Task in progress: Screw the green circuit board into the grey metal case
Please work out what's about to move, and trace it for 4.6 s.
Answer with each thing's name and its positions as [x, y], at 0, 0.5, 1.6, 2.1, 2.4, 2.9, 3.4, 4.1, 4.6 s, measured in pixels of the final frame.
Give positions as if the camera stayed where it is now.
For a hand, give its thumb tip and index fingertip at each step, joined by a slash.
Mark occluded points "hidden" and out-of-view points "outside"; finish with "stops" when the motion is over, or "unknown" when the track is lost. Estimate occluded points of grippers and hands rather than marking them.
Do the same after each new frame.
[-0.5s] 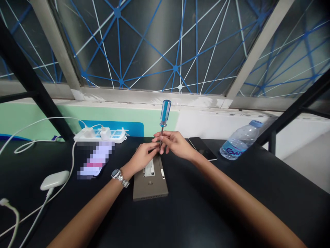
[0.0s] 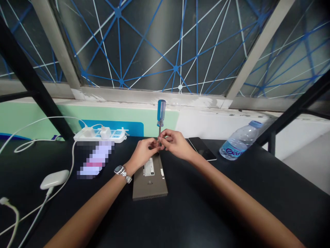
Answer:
blue-handled screwdriver: [160, 127] [164, 127] [162, 126] [163, 129] [163, 127] [173, 124] [188, 154] [188, 155] [182, 156]
left hand: [162, 148]/[158, 150] [165, 149]/[165, 147] [161, 148]/[163, 147] [165, 147]/[164, 152] [165, 148]/[166, 148] [153, 151]/[155, 150] [151, 165]/[154, 166] [144, 158]/[146, 160] unknown
right hand: [159, 139]/[160, 140] [160, 138]/[161, 137] [160, 138]/[160, 140] [156, 141]/[153, 140] [159, 139]/[162, 140] [168, 131]/[167, 134] [179, 154]/[185, 155] [180, 155]/[184, 155] [176, 157]/[179, 157]

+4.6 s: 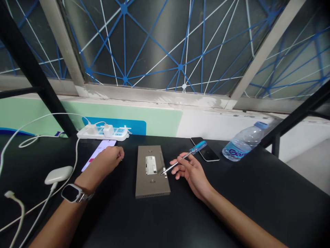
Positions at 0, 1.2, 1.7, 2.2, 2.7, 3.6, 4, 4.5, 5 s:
blue-handled screwdriver: [186, 156] [182, 156] [182, 156] [182, 156] [182, 156] [182, 156] [184, 165] [184, 162] [173, 127]
grey metal case with green circuit board: [152, 171] [157, 171] [165, 155] [162, 170] [154, 170] [155, 174] [154, 174] [152, 175] [152, 180]
grey metal cover: hidden hidden hidden [167, 167] [173, 165] [148, 141] [151, 140] stops
right hand: [180, 156]/[183, 157] [168, 178]/[164, 158] [179, 168]/[180, 151] [180, 162]/[178, 150] [179, 159]/[177, 153] [158, 145]/[156, 144] [173, 150]/[181, 152] [175, 152]/[183, 157] [168, 123]/[172, 128]

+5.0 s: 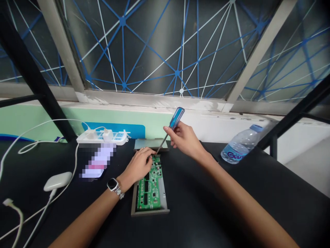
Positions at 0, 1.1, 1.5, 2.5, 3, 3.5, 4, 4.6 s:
blue-handled screwdriver: [168, 132] [158, 138] [157, 137] [157, 138] [156, 137] [158, 137] stops
left hand: [152, 156]/[158, 154] [156, 153]/[159, 153] [156, 153]/[160, 151] [157, 153]/[160, 153] [156, 153]/[159, 152] [157, 150]/[162, 147] [158, 150]/[161, 151] [160, 149]/[160, 150]
right hand: [165, 128]/[169, 132] [157, 134]/[164, 136] [156, 132]/[163, 136] [153, 133]/[163, 135] [155, 132]/[163, 136] [158, 132]/[159, 136] [156, 141]/[158, 143] [157, 141]/[155, 143]

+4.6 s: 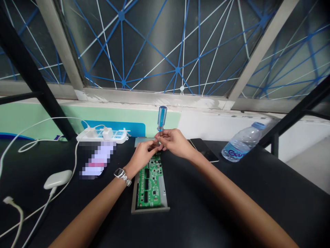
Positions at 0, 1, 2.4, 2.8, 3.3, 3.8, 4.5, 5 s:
blue-handled screwdriver: [160, 132] [159, 132] [158, 133] [159, 133] [158, 133] [158, 134] [157, 133] [183, 132]
left hand: [161, 147]/[161, 149] [159, 150]/[162, 150] [157, 149]/[159, 150] [160, 148]/[159, 153] [158, 149]/[160, 150] [158, 149]/[159, 154] [159, 150]/[158, 150] [151, 160]/[153, 156]
right hand: [158, 139]/[156, 141] [157, 140]/[159, 141] [157, 139]/[156, 139] [153, 139]/[152, 138] [155, 139]/[157, 141] [152, 140]/[152, 138] [154, 142]/[155, 141] [172, 141]/[173, 142]

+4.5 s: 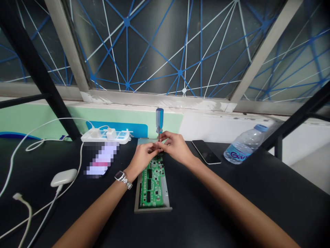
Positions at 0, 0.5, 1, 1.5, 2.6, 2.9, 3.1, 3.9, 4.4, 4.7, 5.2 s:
blue-handled screwdriver: [159, 134] [185, 134] [194, 158] [196, 159] [198, 156] [195, 156] [194, 157] [185, 135] [157, 132] stops
grey metal case with green circuit board: [153, 184] [153, 184] [153, 184] [153, 184] [153, 184] [153, 184] [153, 184] [167, 187] stops
small screw: hidden hidden [161, 165] [161, 165] hidden hidden hidden [124, 164] stops
left hand: [161, 151]/[161, 151] [153, 160]/[155, 157] [154, 169]/[156, 168] [156, 167]/[159, 169] [147, 158]/[148, 160] [121, 160]/[123, 162] [121, 162]/[123, 164] [159, 159]/[164, 153] [155, 154]/[158, 152] [155, 153]/[158, 152] [155, 154]/[156, 155]
right hand: [157, 143]/[158, 142] [174, 142]/[175, 143] [179, 160]/[186, 159] [181, 161]/[187, 161] [187, 156]/[191, 156] [184, 157]/[188, 156] [182, 158]/[187, 157] [171, 147]/[174, 148] [153, 144]/[154, 144] [153, 144]/[154, 145] [151, 141]/[155, 140]

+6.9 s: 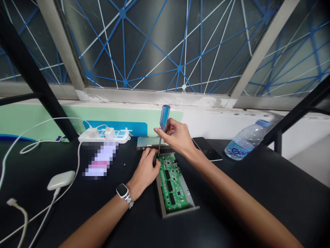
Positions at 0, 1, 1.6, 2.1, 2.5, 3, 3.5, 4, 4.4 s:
left hand: [156, 160]/[160, 156] [162, 148]/[167, 148] [164, 147]/[163, 147] [164, 147]/[165, 146] [162, 149]/[165, 147] [162, 149]/[164, 148] [163, 147]/[163, 150] [164, 149]/[165, 148] [159, 151]/[163, 152]
right hand: [156, 129]/[167, 133] [158, 133]/[158, 131] [159, 138]/[161, 139] [160, 137]/[160, 139] [160, 138]/[158, 140] [158, 140]/[161, 140] [158, 140]/[159, 142] [158, 140]/[163, 141] [158, 141]/[158, 144]

